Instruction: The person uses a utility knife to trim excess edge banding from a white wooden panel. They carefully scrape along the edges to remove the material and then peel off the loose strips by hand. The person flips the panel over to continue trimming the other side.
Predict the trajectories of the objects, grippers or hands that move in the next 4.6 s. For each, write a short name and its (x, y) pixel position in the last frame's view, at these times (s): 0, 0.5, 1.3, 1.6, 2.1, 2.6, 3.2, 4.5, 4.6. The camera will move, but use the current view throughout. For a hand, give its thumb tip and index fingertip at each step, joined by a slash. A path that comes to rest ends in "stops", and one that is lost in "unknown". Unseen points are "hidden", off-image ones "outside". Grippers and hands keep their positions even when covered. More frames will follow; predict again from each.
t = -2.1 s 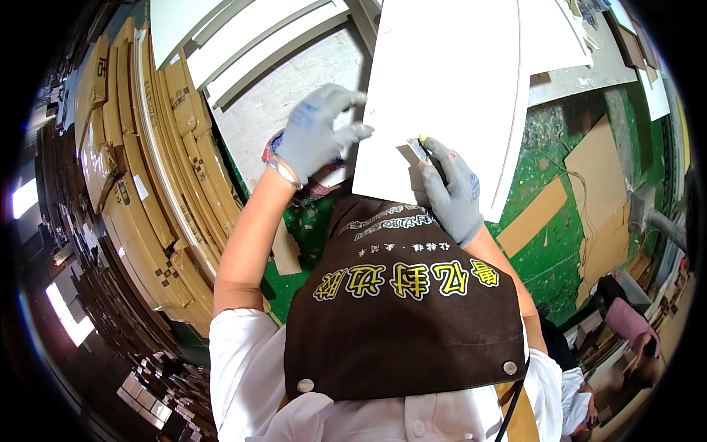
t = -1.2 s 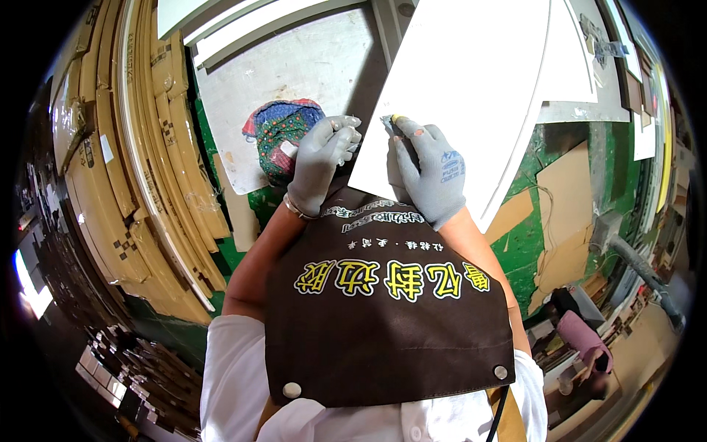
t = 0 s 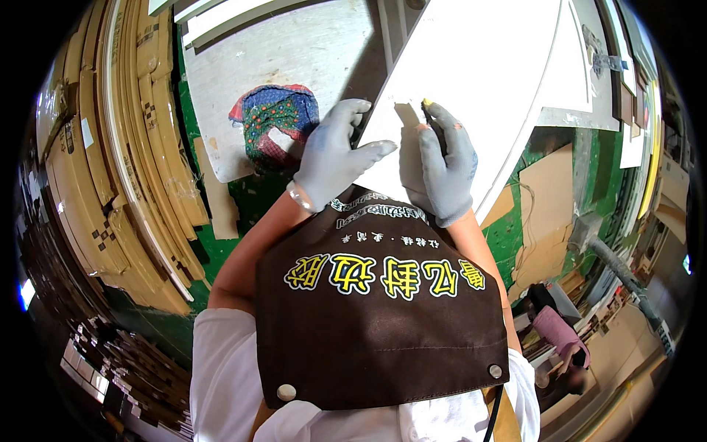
long white wooden panel: (470, 88) (468, 89) (467, 91) (467, 91) (466, 90) (475, 74) (482, 50) (499, 31) (492, 28)
yellow utility knife with steel blade: (429, 114) (429, 118) (424, 118) (423, 116) (421, 116) (443, 92) (407, 59) (444, 26) (466, 54)
thin white peeled edge strips: hidden hidden hidden hidden (372, 91) (406, 19) (345, 104) (370, 117) (381, 112)
left hand: (385, 141)/(366, 109) (366, 109)/(362, 107) (371, 109)/(356, 112) (371, 79)/(371, 82) (377, 86)/(372, 81) (405, 8)/(388, 1) (346, 59)/(356, 75) (388, 103)/(387, 85) (392, 94)/(389, 77)
right hand: (425, 128)/(430, 106) (427, 133)/(433, 112) (422, 132)/(428, 109) (423, 131)/(428, 111) (417, 137)/(422, 124) (423, 110)/(432, 90) (405, 63)/(414, 72) (430, 33)/(441, 43) (447, 49)/(453, 55)

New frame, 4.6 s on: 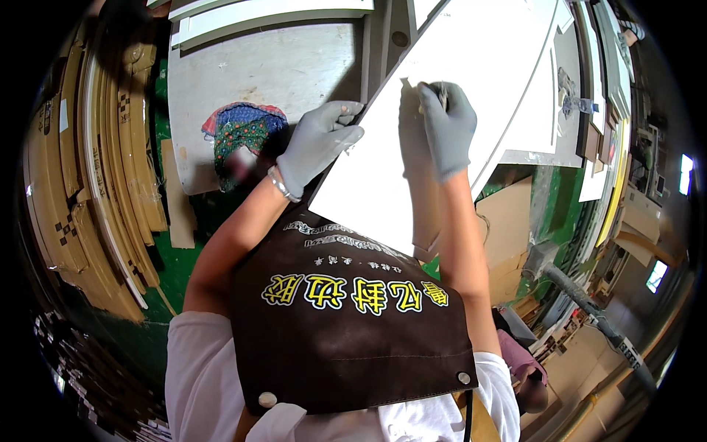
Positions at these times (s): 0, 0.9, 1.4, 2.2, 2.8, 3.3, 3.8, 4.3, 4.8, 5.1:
long white wooden panel: (470, 72) (465, 79) (465, 84) (468, 86) (461, 90) (462, 95) (465, 104) stops
yellow utility knife with steel blade: (440, 95) (439, 139) (437, 139) (437, 136) (433, 135) (432, 133) (429, 131) stops
thin white peeled edge strips: (349, 144) (355, 125) (355, 124) (353, 119) (354, 114) (373, 41) (409, 80) (405, 62) (407, 77) (410, 84)
left hand: (363, 128)/(361, 110) (371, 115)/(368, 105) (375, 116)/(363, 104) (372, 113)/(363, 112) (366, 100)/(354, 101) (348, 101)/(350, 100) (357, 109)/(356, 101) (359, 98)/(368, 93) (353, 108)/(354, 102) (355, 110)/(355, 104)
right hand: (422, 88)/(426, 94) (430, 136)/(430, 131) (429, 138)/(429, 131) (429, 136)/(430, 129) (425, 135)/(426, 128) (424, 136)/(424, 127) (418, 133)/(420, 127) stops

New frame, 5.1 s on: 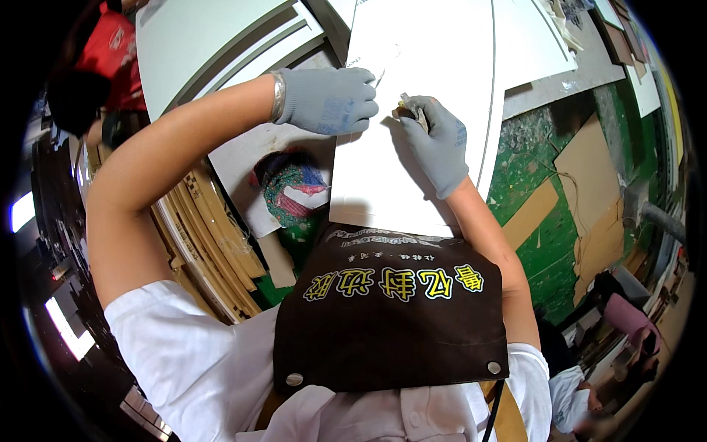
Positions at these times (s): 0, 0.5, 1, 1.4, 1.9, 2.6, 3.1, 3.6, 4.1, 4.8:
long white wooden panel: (422, 72) (421, 77) (419, 76) (412, 66) (419, 40) outside (419, 9) (435, 16) (429, 20) (425, 18)
yellow utility knife with steel blade: (412, 110) (412, 112) (361, 120) (349, 123) (368, 73) (437, 20) (419, 38) (370, 11) (415, 51) (407, 45)
thin white peeled edge strips: (381, 77) (357, 64) (355, 64) (355, 65) (347, 72) outside (307, 3) (340, 131) (380, 80) (375, 59)
left hand: (346, 123)/(343, 119) (337, 119)/(342, 111) (336, 118)/(340, 109) (338, 110)/(339, 100) (339, 74)/(340, 66) outside outside (314, 102)/(319, 94) (377, 48)/(366, 38) (372, 35)/(365, 39)
right hand: (403, 118)/(406, 110) (397, 123)/(404, 113) (355, 129)/(360, 131) (343, 116)/(346, 128) (362, 77)/(366, 77) (420, 21)/(418, 18) (416, 38)/(413, 37) (377, 10)/(387, 16) (406, 58)/(416, 44) (398, 49)/(403, 39)

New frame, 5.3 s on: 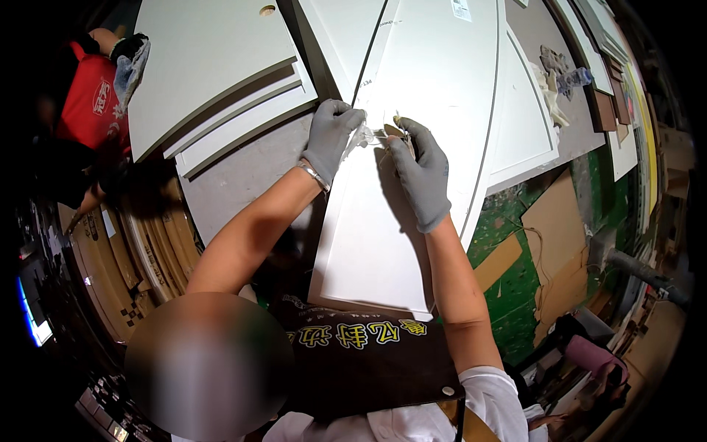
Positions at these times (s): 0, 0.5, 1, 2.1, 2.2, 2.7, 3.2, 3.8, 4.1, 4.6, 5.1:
long white wooden panel: (425, 105) (426, 107) (438, 67) (430, 104) (429, 104) (426, 108) (424, 103) (419, 102) stops
yellow utility knife with steel blade: (402, 129) (389, 120) (354, 101) (373, 86) (378, 79) (425, 63) (442, 70) (433, 72) stops
thin white peeled edge strips: (360, 136) (335, 111) (336, 132) (306, 114) (318, 118) (322, 79) (355, 39) (383, 54) (384, 43) (369, 54) (361, 13)
left hand: (364, 110)/(357, 113) (314, 85)/(319, 86) (320, 120)/(327, 112) (294, 99)/(301, 89) (306, 105)/(309, 90) (326, 62)/(326, 58) (364, 0)/(369, 0) (377, 47)/(369, 40) (373, 40)/(363, 35) (372, 38)/(357, 34) outside
right hand: (393, 138)/(399, 124) (385, 129)/(383, 128) (367, 132)/(373, 106) (373, 97)/(384, 95) (376, 90)/(386, 90) (408, 63)/(406, 75) (432, 64)/(422, 69) (423, 69)/(416, 69) (424, 71)/(416, 69) (427, 73)/(417, 71) (422, 74)/(411, 73)

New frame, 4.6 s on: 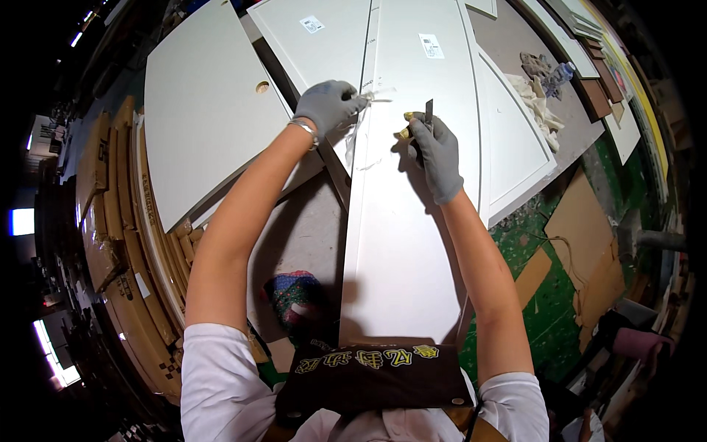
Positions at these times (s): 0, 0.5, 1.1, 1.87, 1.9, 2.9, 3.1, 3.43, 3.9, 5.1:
long white wooden panel: (415, 149) (414, 146) (417, 144) (486, 150) (489, 150) (501, 142) (502, 143) (504, 143) (491, 144) (490, 152)
yellow utility knife with steel blade: (422, 119) (418, 121) (491, 243) (554, 280) (558, 277) (573, 260) (572, 261) (571, 263) stops
thin white peeled edge strips: (362, 110) (347, 71) (359, 93) (436, 114) (439, 115) (424, 124) (424, 118) (430, 110) (400, 94) (420, 109)
left hand: (361, 96)/(348, 93) (337, 48)/(331, 52) (356, 80)/(349, 91) (425, 92)/(412, 99) (426, 95)/(413, 102) (436, 100)/(432, 110) (434, 97)/(428, 106) (435, 90)/(431, 102) (399, 76)/(392, 70) (417, 95)/(419, 87)
right hand: (414, 121)/(406, 120) (409, 123)/(401, 123) (475, 246)/(485, 239) (541, 280)/(542, 279) (545, 277)/(545, 275) (561, 261)/(563, 261) (561, 261)/(562, 259) (560, 264)/(561, 263) (558, 266)/(559, 264) (559, 270)/(561, 269)

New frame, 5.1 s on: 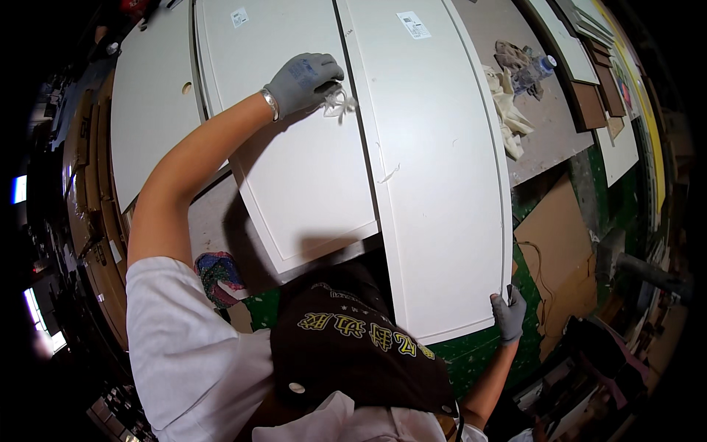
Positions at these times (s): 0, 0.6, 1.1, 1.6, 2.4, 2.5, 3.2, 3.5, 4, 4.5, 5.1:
long white wooden panel: (436, 149) (437, 149) (448, 160) (441, 144) (440, 144) (440, 144) (441, 143) (441, 144) (439, 144) (436, 138) (457, 149)
yellow utility knife with steel blade: (509, 296) (511, 298) (514, 305) (514, 308) (515, 311) (515, 311) (516, 310) (517, 311) (515, 309) (515, 318) hidden
thin white peeled edge strips: (337, 103) (352, 112) (345, 118) (350, 129) (349, 129) stops
left hand: (336, 87)/(338, 79) (353, 97)/(353, 91) (340, 99)/(340, 96) (357, 103)/(345, 112) (358, 100)/(345, 113) (358, 100)/(345, 113) (357, 98)/(342, 112) (355, 100)/(342, 114) (364, 114)/(351, 123) (358, 97)/(350, 103) (347, 89)/(353, 78)
right hand: (493, 295)/(498, 294) (496, 297)/(499, 295) (498, 304)/(500, 301) (497, 307)/(501, 302) (497, 311)/(502, 308) (497, 311)/(502, 308) (497, 313)/(503, 310) (497, 312)/(504, 310) (498, 308)/(503, 305) (504, 314)/(504, 309) (522, 311)/(514, 294)

